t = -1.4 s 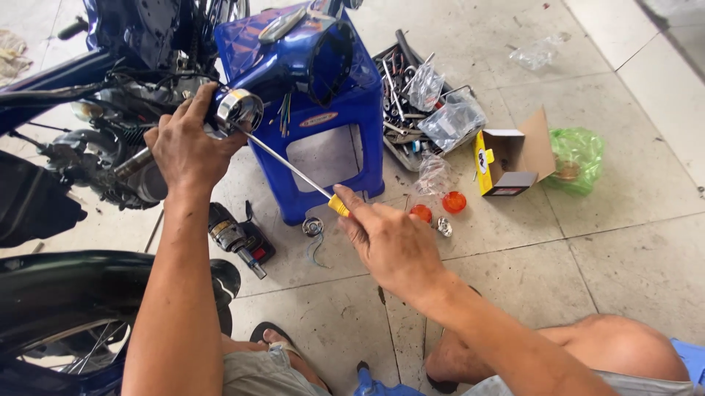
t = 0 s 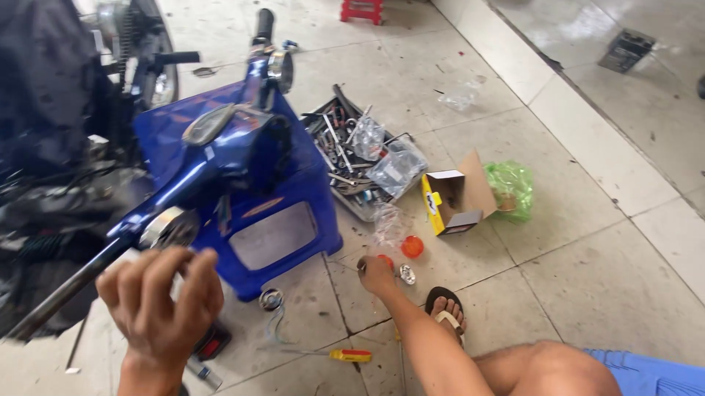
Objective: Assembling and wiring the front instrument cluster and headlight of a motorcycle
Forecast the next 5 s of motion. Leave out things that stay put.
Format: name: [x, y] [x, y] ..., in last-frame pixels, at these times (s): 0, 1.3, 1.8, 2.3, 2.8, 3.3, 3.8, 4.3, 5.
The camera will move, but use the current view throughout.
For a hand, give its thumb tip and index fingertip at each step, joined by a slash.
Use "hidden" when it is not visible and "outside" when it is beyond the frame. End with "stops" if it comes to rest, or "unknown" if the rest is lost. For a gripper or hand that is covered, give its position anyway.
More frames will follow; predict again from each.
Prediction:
blue motorcycle handlebar assembly with headlight housing: [240, 148] [240, 148] [240, 148] [240, 148] [233, 123] [247, 107] [233, 102] [226, 116] [221, 116]
chrome turn signal reflector with wires: [407, 274] [352, 240] [342, 226] [362, 224] [385, 189] [363, 144] hidden hidden hidden
left hand: [193, 247]/[208, 246] [339, 264]/[323, 223] [324, 245]/[324, 236] [313, 212]/[311, 214] [258, 166]/[246, 148] [234, 166]/[222, 115] [205, 174]/[219, 121] [238, 137]/[225, 128] [264, 148]/[254, 140]
right hand: [364, 275]/[362, 270] [351, 261]/[343, 249] [344, 198]/[330, 220] [339, 220]/[324, 208] [352, 169]/[352, 171] [337, 111]/[334, 118] [328, 115]/[324, 115] [324, 105]/[323, 103] [317, 91]/[316, 89]

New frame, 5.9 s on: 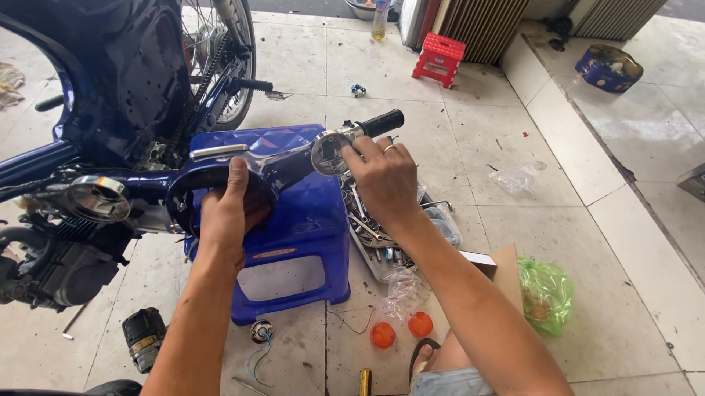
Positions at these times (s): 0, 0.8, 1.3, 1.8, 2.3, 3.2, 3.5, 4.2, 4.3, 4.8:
blue motorcycle handlebar assembly with headlight housing: [220, 189] [223, 145] [244, 170] [256, 181] [257, 182] [261, 179] stops
left hand: [239, 157]/[244, 178] [287, 167]/[262, 160] [266, 144]/[259, 153] [285, 163]/[279, 157] [279, 170]/[276, 152] [279, 174]/[278, 151] [281, 175]/[279, 151] [286, 176]/[284, 151] [288, 175]/[284, 151] [290, 180]/[284, 152]
right hand: [353, 148]/[349, 151] [346, 130]/[340, 121] [347, 137]/[345, 136] [360, 170]/[357, 167] [373, 165]/[362, 164] [367, 165]/[356, 159] [371, 163]/[362, 157] [389, 154]/[385, 153] [388, 152]/[385, 149] [371, 198]/[370, 193]

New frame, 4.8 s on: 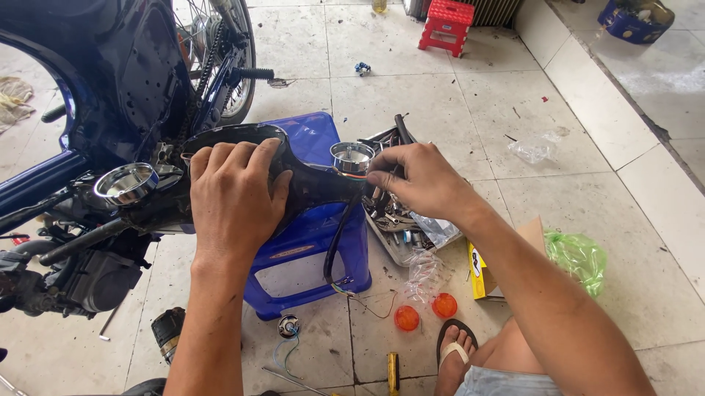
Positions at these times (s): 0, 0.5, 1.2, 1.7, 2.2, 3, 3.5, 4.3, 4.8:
left hand: [284, 172]/[272, 143] [292, 178]/[280, 147] [289, 178]/[283, 161] [290, 173]/[285, 158] [291, 171]/[286, 161] [292, 180]/[288, 167] [294, 178]/[289, 163] [287, 181]/[285, 167] [285, 182]/[282, 170]
right hand: [370, 182]/[370, 177] [379, 156]/[371, 155] [364, 147]/[352, 149] [367, 154]/[356, 147] [374, 155]/[361, 148] [369, 141]/[361, 139] [367, 139]/[365, 141] [370, 154]/[364, 161] [361, 161]/[352, 156]

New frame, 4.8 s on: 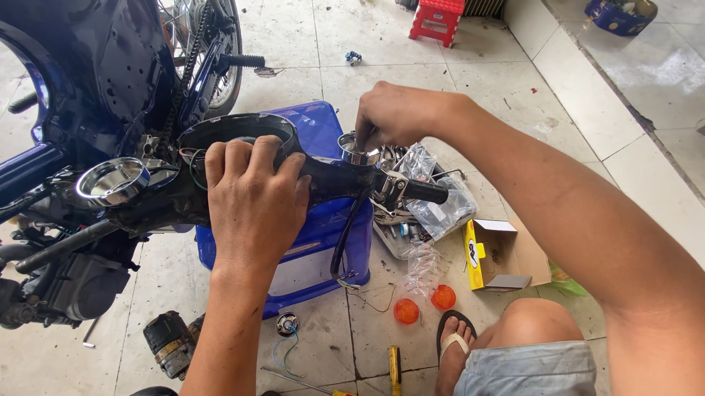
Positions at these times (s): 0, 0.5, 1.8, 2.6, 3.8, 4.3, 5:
left hand: [298, 172]/[295, 160] [296, 171]/[294, 160] [295, 184]/[292, 169] [294, 182]/[291, 167] [350, 191]/[331, 170] [344, 177]/[341, 175] [329, 186]/[319, 198]
right hand: [373, 150]/[362, 145] [365, 150]/[356, 152] [359, 161]/[344, 150] [354, 157]/[339, 142] [350, 165]/[319, 137] [355, 171]/[314, 134] [370, 131]/[350, 139]

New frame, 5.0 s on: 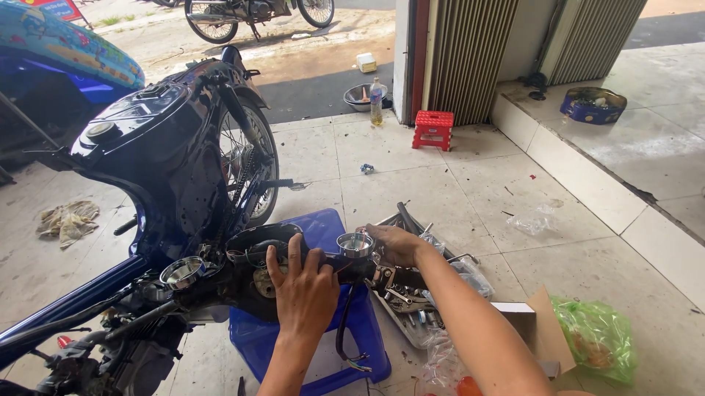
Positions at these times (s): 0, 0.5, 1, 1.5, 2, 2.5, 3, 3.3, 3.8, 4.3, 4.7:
chrome turn signal reflector with wires: [380, 251] [353, 231] [354, 237] [352, 240] [354, 243] [360, 241] [367, 239] [358, 238] stops
left hand: [331, 270]/[325, 281] [321, 291]/[320, 284] [307, 294]/[313, 280] [299, 283]/[305, 277] [291, 271]/[293, 273] [290, 271]/[297, 271] [292, 274]/[300, 269] [293, 273]/[299, 268] [285, 266]/[287, 254] [293, 261]/[291, 262] [282, 237]/[287, 230]
right hand: [366, 227]/[354, 234] [358, 233]/[347, 221] [352, 239]/[362, 242] [353, 247]/[360, 239] [355, 253]/[350, 237] [324, 267]/[315, 251] [307, 269]/[306, 260] [309, 271]/[307, 267] [329, 268]/[339, 270] [324, 261]/[335, 268] [311, 263]/[319, 261]

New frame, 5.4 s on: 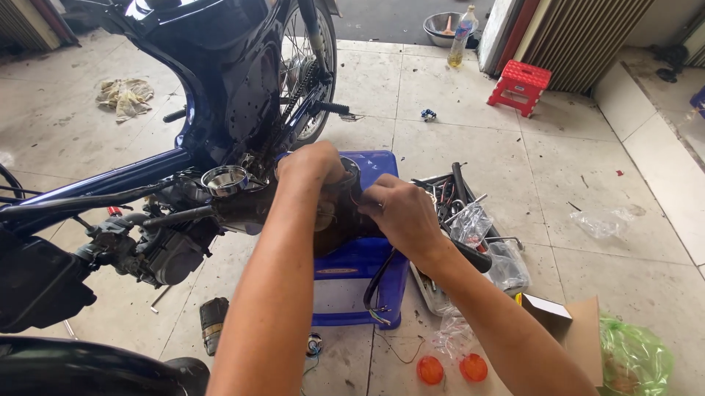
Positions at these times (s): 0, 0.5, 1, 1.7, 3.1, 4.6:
blue motorcycle handlebar assembly with headlight housing: [319, 209] [319, 212] [323, 211] [321, 215] [304, 241] [318, 231]
chrome turn signal reflector with wires: [411, 196] [407, 193] [411, 197] [412, 202] [407, 227] [427, 211]
left hand: [339, 181]/[333, 175] [336, 185]/[326, 179] [337, 169]/[320, 168] [324, 174]/[335, 169] [343, 254]/[318, 271] [405, 232]/[409, 197]
right hand: [362, 204]/[362, 203] [390, 202]/[395, 188] [399, 213]/[399, 186] [411, 215]/[403, 185] [395, 257]/[399, 204] [415, 228]/[430, 192]

